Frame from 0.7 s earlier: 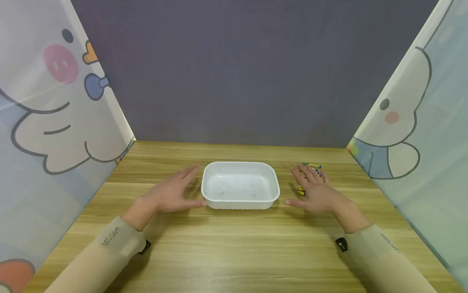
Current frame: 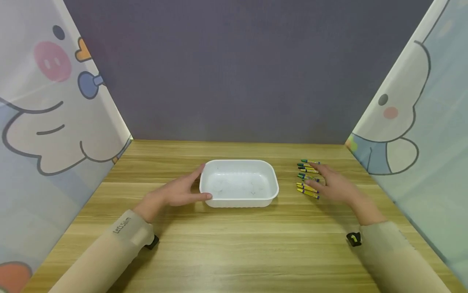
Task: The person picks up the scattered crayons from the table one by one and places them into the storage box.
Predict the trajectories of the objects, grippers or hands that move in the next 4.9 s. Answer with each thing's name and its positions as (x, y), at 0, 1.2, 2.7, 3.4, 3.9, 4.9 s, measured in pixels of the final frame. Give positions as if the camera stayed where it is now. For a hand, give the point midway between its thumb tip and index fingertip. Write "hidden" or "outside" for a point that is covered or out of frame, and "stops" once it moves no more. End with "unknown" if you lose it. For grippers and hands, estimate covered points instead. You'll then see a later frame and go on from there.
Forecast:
dark blue crayon: (310, 175) (311, 176) (221, 170) (222, 180) stops
right hand: (310, 174) (320, 179) (223, 172) (224, 182) (223, 180) (246, 163)

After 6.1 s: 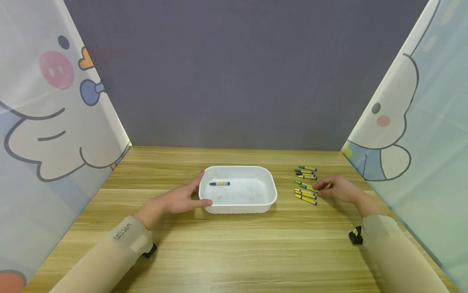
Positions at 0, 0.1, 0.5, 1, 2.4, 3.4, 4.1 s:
blue crayon: (312, 189) (312, 189) (312, 187) (289, 175) (220, 186) stops
right hand: (319, 194) (319, 194) (318, 190) (296, 179) (224, 187) (223, 189) (267, 172)

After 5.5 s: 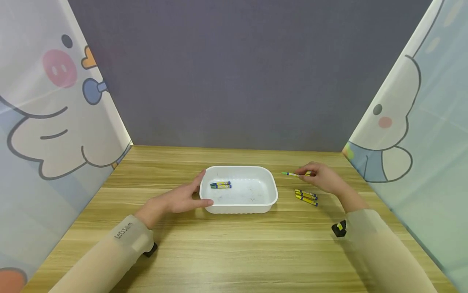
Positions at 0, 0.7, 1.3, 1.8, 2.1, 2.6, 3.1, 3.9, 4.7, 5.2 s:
green crayon: (292, 174) (242, 172) (222, 190) stops
yellow-green crayon: (305, 192) (305, 192) (305, 192) (305, 192) (305, 192) (305, 192) (305, 192) (305, 192) (311, 189) (283, 178)
right hand: (299, 177) (246, 175) (224, 190) (222, 192) (222, 192) (226, 182) (281, 177) (314, 194) (318, 193) (290, 182)

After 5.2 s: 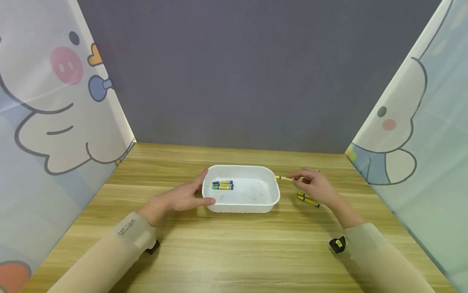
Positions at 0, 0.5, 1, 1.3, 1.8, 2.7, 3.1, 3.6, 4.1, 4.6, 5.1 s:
yellow-green crayon: (285, 178) (244, 182) (224, 186) (224, 191) stops
yellow crayon: (306, 196) (306, 196) (306, 196) (306, 196) (306, 196) (306, 196) (306, 196) (306, 196) (309, 196) (296, 180) (261, 177)
right hand: (292, 182) (247, 184) (226, 186) (227, 192) (227, 195) (232, 179) (282, 179) (318, 197) (315, 201) (303, 184) (267, 180)

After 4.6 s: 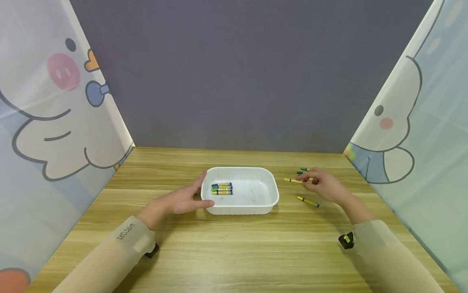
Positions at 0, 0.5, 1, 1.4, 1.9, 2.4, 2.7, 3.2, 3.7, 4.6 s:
yellow crayon: (294, 181) (259, 178) (229, 186) (222, 190) stops
right hand: (301, 185) (266, 182) (232, 189) (224, 194) (226, 200) (225, 197) (225, 196) (243, 182) (293, 191) (314, 207)

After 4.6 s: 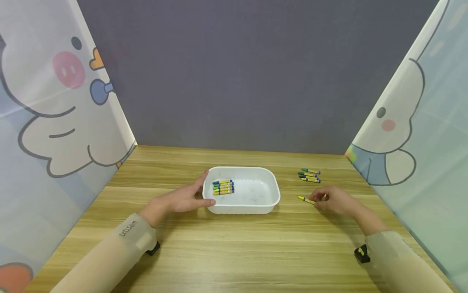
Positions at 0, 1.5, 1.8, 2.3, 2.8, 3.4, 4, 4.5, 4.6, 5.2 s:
yellow crayon: (309, 200) (243, 181) (229, 185) (225, 194) stops
right hand: (315, 208) (248, 185) (232, 188) (227, 196) (226, 198) (235, 181) (309, 179) (318, 183) (318, 183) (314, 180)

